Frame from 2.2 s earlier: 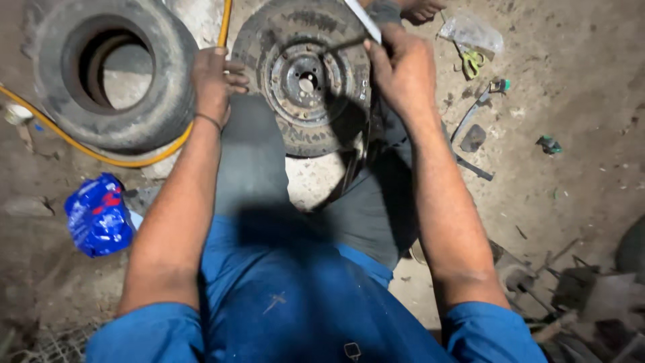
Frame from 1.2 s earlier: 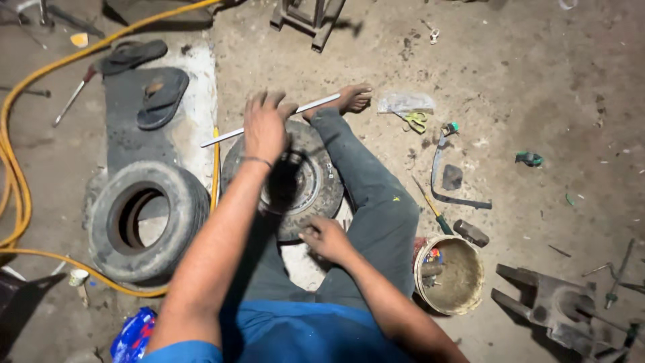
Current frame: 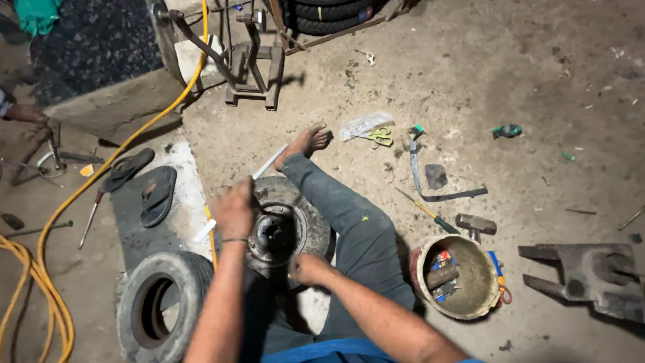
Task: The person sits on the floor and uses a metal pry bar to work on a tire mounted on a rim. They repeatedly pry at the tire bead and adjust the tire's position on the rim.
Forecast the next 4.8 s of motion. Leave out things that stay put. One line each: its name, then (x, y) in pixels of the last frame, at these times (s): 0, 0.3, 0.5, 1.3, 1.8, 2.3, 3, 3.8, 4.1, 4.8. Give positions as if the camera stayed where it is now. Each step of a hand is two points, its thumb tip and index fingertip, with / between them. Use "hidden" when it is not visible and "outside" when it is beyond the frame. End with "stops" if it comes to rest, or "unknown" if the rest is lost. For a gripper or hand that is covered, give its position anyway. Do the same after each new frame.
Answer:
T-handle socket wrench with silver crossbar: (242, 194) (241, 203) (226, 199) (230, 196) (225, 193) (213, 204) (230, 187) (228, 194) (221, 199) (237, 181)
left hand: (250, 197)/(249, 177) (251, 182)/(243, 186) (233, 185)/(210, 177) (239, 183)/(221, 162) (241, 193)/(229, 182) (214, 192)/(193, 175) (238, 178)/(229, 186) (251, 192)/(237, 180) (224, 180)/(168, 187) (254, 180)/(245, 174)

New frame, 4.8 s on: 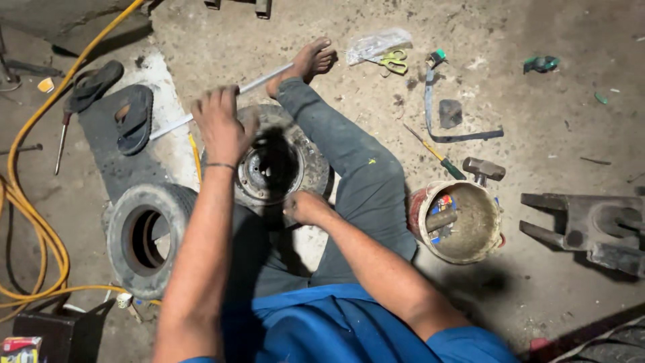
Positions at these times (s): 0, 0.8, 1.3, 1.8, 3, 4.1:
T-handle socket wrench with silver crossbar: (224, 104) (225, 113) (223, 122) (244, 103) (220, 100) (238, 113)
left hand: (245, 105)/(234, 96) (252, 117)/(251, 99) (226, 99)/(206, 74) (267, 87)/(249, 71) (239, 93)/(227, 78) (243, 99)/(236, 75)
right hand: (285, 213)/(290, 208) (290, 207)/(293, 205) (287, 205)/(295, 200) (293, 206)/(301, 202) (294, 202)/(298, 198) (296, 202)/(299, 198)

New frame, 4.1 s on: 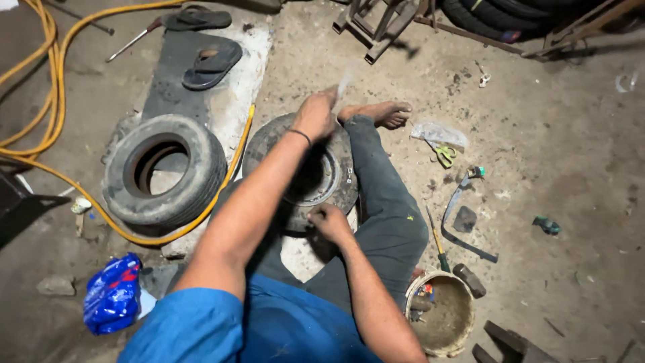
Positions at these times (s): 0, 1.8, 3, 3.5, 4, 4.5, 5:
T-handle socket wrench with silver crossbar: (322, 116) (324, 129) (287, 145) (284, 120) (283, 105) (296, 129) (282, 120)
right hand: (310, 215)/(313, 214) (330, 142)/(334, 151) (301, 167)/(309, 174) (327, 213)/(330, 215) (311, 211)/(317, 212) (302, 215)/(308, 216) (301, 214)/(306, 215)

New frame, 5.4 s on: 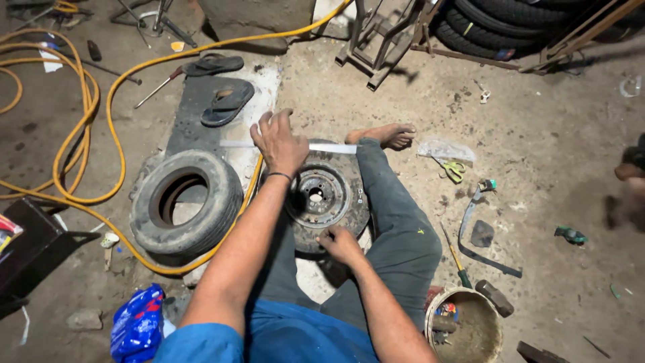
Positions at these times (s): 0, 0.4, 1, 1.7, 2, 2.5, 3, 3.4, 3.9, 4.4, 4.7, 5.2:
T-handle socket wrench with silver crossbar: (287, 147) (295, 154) (293, 141) (302, 155) (305, 161) (300, 163) (298, 156) (297, 151) (301, 147) (300, 163) (299, 173) (286, 158)
left hand: (299, 135)/(293, 110) (298, 130)/(271, 103) (309, 136)/(313, 122) (335, 106)/(329, 78) (302, 168)/(305, 139) (265, 183)/(264, 186) (332, 101)/(315, 86) (290, 171)/(288, 151) (259, 97)/(255, 102) (347, 129)/(343, 108) (271, 207)/(260, 196) (247, 94)/(243, 96)
right hand: (319, 238)/(324, 238) (317, 238)/(323, 239) (341, 189)/(345, 189) (307, 214)/(304, 213) (277, 228)/(273, 216) (325, 121)/(333, 123) (274, 186)/(281, 194) (337, 168)/(344, 169) (356, 165)/(363, 173) (250, 208)/(254, 207) (340, 156)/(347, 153) (321, 178)/(331, 185)

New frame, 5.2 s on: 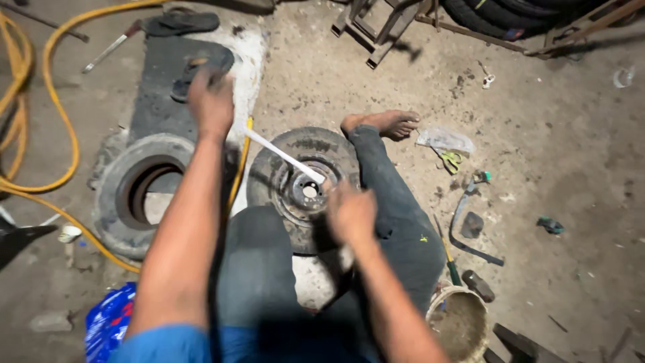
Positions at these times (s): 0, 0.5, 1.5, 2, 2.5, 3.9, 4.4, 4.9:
T-handle socket wrench with silver crossbar: (282, 156) (286, 149) (292, 136) (316, 142) (287, 174) (269, 178) (284, 171) (298, 164)
left hand: (233, 73)/(228, 76) (349, 82)/(340, 59) (236, 120)/(231, 131) (352, 138)/(346, 130) (382, 137)/(398, 120) (341, 157)/(344, 140) unknown
right hand: (324, 182)/(334, 188) (248, 189)/(252, 201) (340, 113)/(351, 111) (340, 190)/(362, 207) (224, 197)/(229, 199) (291, 213)/(295, 208) unknown

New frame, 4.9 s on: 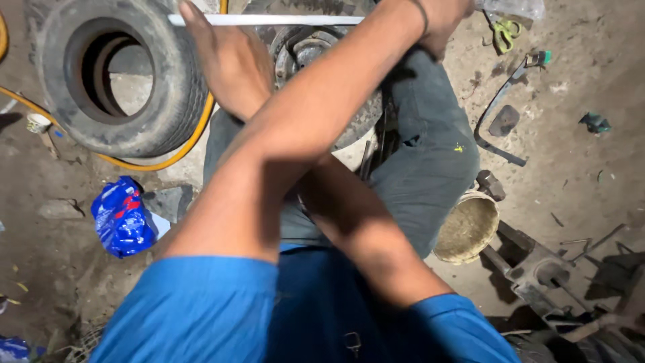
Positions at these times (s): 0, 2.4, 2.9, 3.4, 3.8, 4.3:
T-handle socket wrench with silver crossbar: (297, 20) (272, 21) (275, 44) (284, 10) outside outside
left hand: (457, 37)/(446, 17) (402, 70)/(415, 0) outside (433, 55)/(434, 13) outside outside
right hand: (201, 51)/(208, 75) (217, 58)/(220, 67) (354, 46)/(364, 64) (201, 44)/(203, 39) outside/(403, 6) outside

